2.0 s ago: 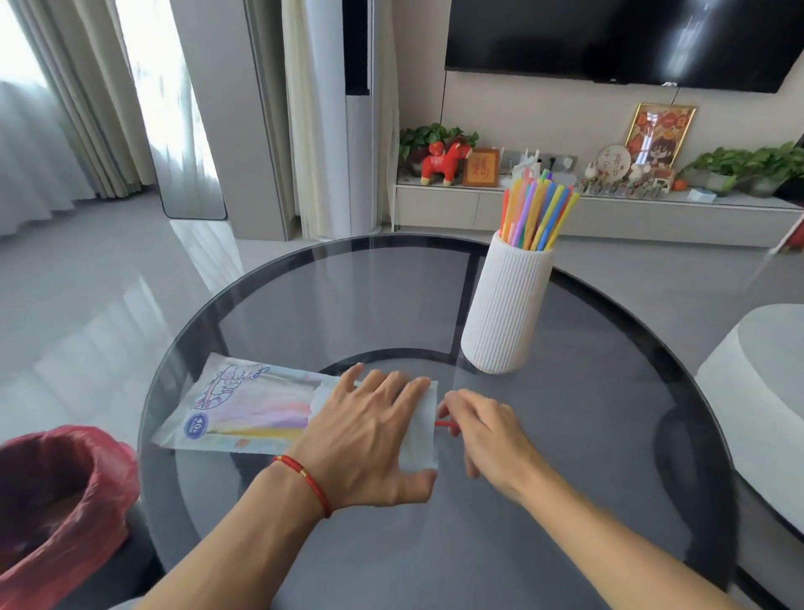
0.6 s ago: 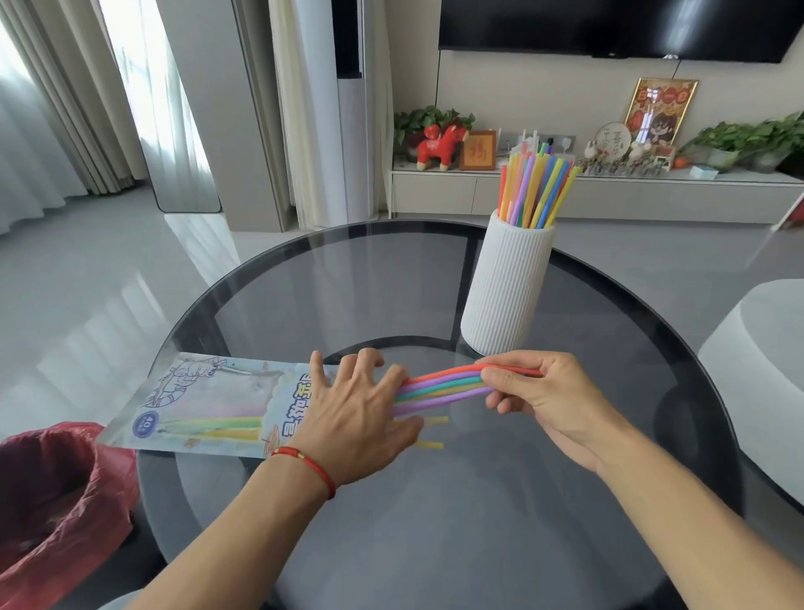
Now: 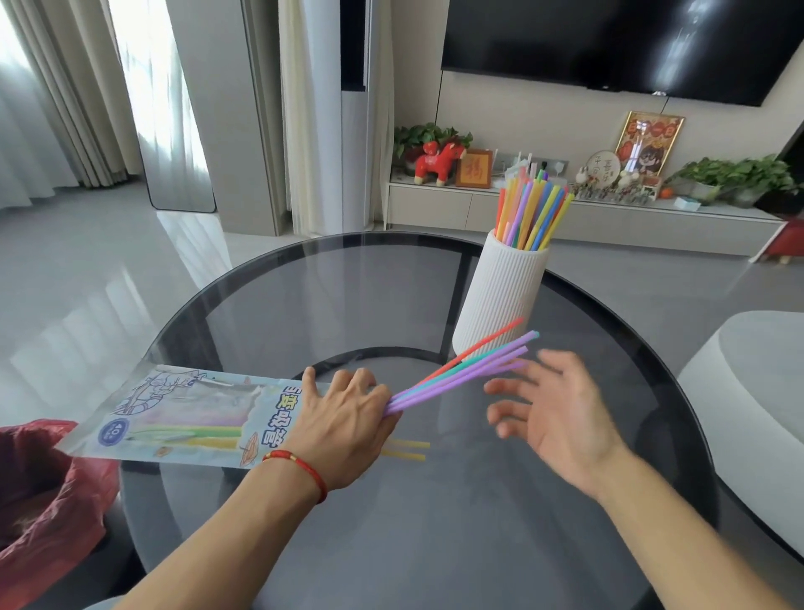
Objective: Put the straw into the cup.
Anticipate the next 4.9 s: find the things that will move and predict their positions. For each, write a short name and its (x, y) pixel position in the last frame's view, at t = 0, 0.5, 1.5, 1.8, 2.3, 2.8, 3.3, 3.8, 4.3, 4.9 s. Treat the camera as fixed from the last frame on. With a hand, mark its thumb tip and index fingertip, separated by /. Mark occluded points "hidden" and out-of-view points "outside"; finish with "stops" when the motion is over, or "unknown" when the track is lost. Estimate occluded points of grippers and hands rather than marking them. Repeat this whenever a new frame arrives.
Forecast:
light blue plastic straw package: (220, 419) (240, 416) (250, 413) (250, 413) (250, 413) (250, 413) (250, 413) (250, 413) (253, 412) (269, 339)
bunch of purple, red and teal straws: (446, 380) (521, 377) (552, 353) (695, 256) (627, 126) (559, 153) (555, 179) (532, 230) hidden hidden
bunch of green, yellow and orange straws: hidden hidden (235, 415) (235, 415) (235, 415) (235, 415) (235, 415) (235, 415) (257, 418) (285, 356)
left hand: (395, 405)/(377, 412) (402, 432)/(392, 426) (410, 430)/(403, 427) (423, 414)/(421, 409) (417, 415)/(418, 404) (421, 407)/(424, 394) (420, 411)/(423, 396) (419, 415)/(419, 403) (379, 517)/(399, 387) (356, 442)/(422, 358)
right hand: (529, 352)/(488, 370) (497, 360)/(486, 384) (515, 360)/(510, 391) (603, 251)/(573, 269) (573, 167)/(564, 200) (526, 158)/(562, 149) (550, 109)/(577, 31) (516, 197)/(519, 174) (508, 296)/(496, 297) (415, 423)/(402, 434)

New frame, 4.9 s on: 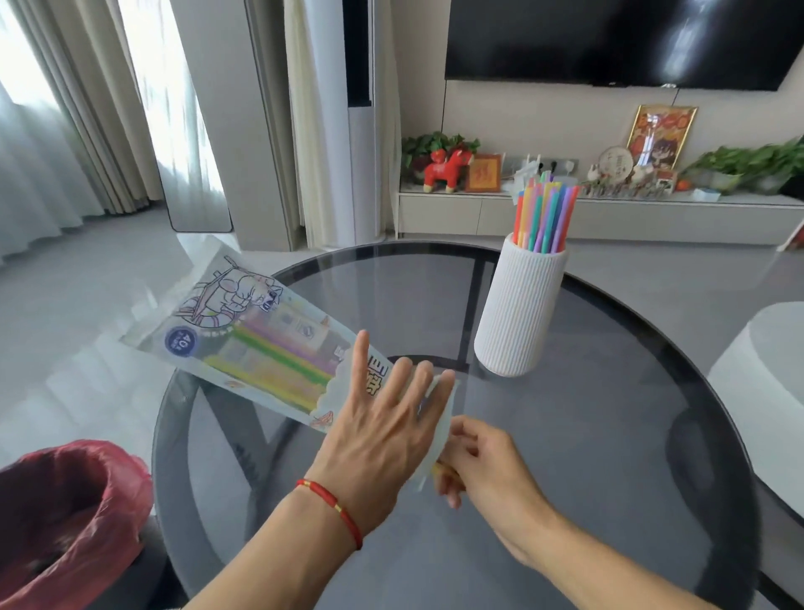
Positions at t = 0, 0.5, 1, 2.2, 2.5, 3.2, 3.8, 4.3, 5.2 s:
light blue plastic straw package: (291, 355) (272, 433) (258, 449) (262, 451) (262, 451) (262, 451) (262, 451) (262, 451) (302, 325)
bunch of green, yellow and orange straws: (308, 371) (447, 404) (520, 400) (600, 311) (750, 92) (583, 125) (549, 192) (538, 229) hidden
bunch of yellow, purple and pink straws: hidden (272, 438) (259, 459) (266, 448) (266, 448) (266, 448) (266, 448) (266, 448) (298, 361)
left hand: (380, 453)/(442, 367) (389, 482)/(409, 374) (450, 429)/(434, 424) (450, 459)/(447, 429) (452, 461)/(447, 427) (452, 456)/(450, 427) (451, 449)/(451, 422) (454, 498)/(445, 395) (437, 404)/(466, 373)
right hand: (438, 432)/(426, 444) (530, 385)/(519, 393) (614, 339)/(571, 364) (539, 317)/(532, 342) (636, 145)/(611, 162) (542, 160)/(588, 130) (536, 147)/(570, 103) (534, 177)/(532, 154) (461, 414)/(433, 453)

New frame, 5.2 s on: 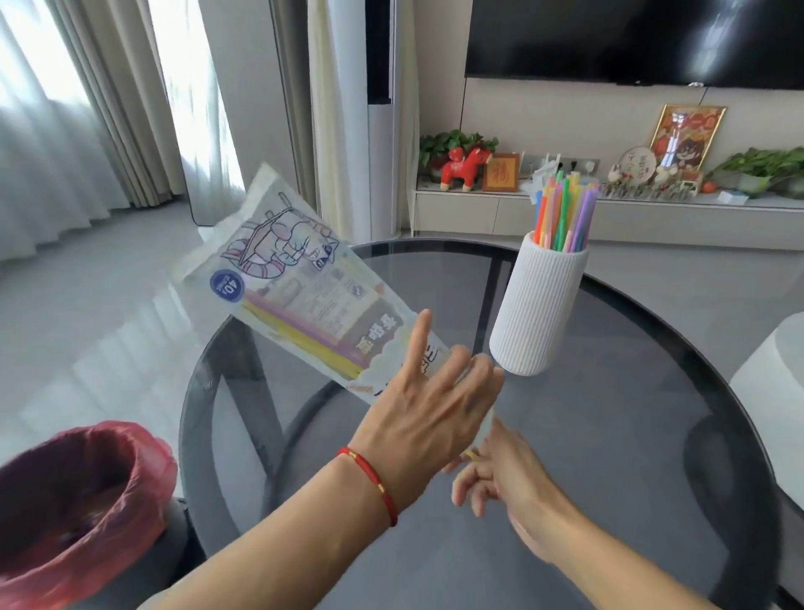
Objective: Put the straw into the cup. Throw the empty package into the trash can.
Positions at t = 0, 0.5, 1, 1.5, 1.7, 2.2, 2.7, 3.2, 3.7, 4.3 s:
light blue plastic straw package: (329, 314) (339, 272) (310, 416) (295, 420) stops
bunch of yellow, purple and pink straws: (324, 350) (370, 340) (544, 365) (588, 381) (610, 363) (745, 114) (600, 147) (588, 148) (555, 233) hidden
left hand: (457, 396)/(484, 368) (436, 382)/(491, 347) (428, 466)/(437, 356) (496, 412)/(465, 417) (476, 419)/(466, 399) (455, 414)/(453, 395) (458, 413)/(455, 389) (457, 415)/(455, 390) (447, 411)/(447, 385) (365, 449)/(358, 429)
right hand: (477, 409)/(449, 446) (468, 407)/(462, 414) (598, 341)/(599, 345) (611, 344)/(594, 352) (551, 344)/(537, 373) (664, 136)/(642, 173) (576, 169)/(594, 202) (599, 142)/(635, 8) (559, 183)/(542, 167) (413, 382)/(407, 353)

